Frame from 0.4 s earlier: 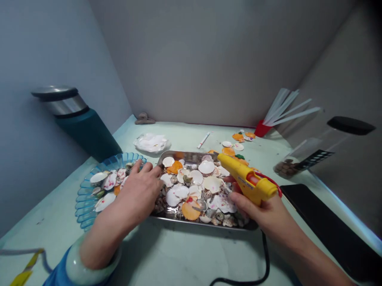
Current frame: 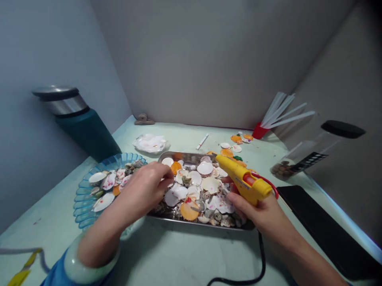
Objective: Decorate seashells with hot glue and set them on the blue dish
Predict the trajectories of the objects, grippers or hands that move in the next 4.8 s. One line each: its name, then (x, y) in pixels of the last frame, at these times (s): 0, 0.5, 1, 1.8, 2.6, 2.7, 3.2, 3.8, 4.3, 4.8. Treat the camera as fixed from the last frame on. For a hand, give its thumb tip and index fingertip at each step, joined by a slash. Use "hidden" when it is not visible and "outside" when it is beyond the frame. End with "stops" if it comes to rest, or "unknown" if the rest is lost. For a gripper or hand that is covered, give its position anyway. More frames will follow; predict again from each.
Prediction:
yellow hot glue gun: (245, 180) (243, 180) (240, 181) (236, 181) (218, 171) (220, 171) (229, 169) (227, 171) (229, 169) (231, 197)
small gray-green spiral shell: (186, 181) (186, 180) (186, 179) hidden (197, 185) (198, 186) (200, 182) (202, 185) (199, 181) (185, 164)
left hand: (171, 178)/(171, 184) (193, 181)/(192, 184) (185, 174)/(188, 176) (185, 187)/(189, 184) (205, 196)/(197, 186) (206, 195)/(197, 185) (202, 184)/(201, 177) (204, 189)/(203, 182) (201, 187)/(202, 177) (187, 169)/(186, 161)
right hand: (227, 191)/(223, 183) (225, 192)/(221, 181) (225, 193)/(221, 184) (222, 196)/(221, 189) (203, 183)/(209, 179) (205, 183)/(210, 178) (209, 182)/(209, 174) (206, 180)/(209, 175) (210, 178)/(210, 175) (217, 202)/(219, 208)

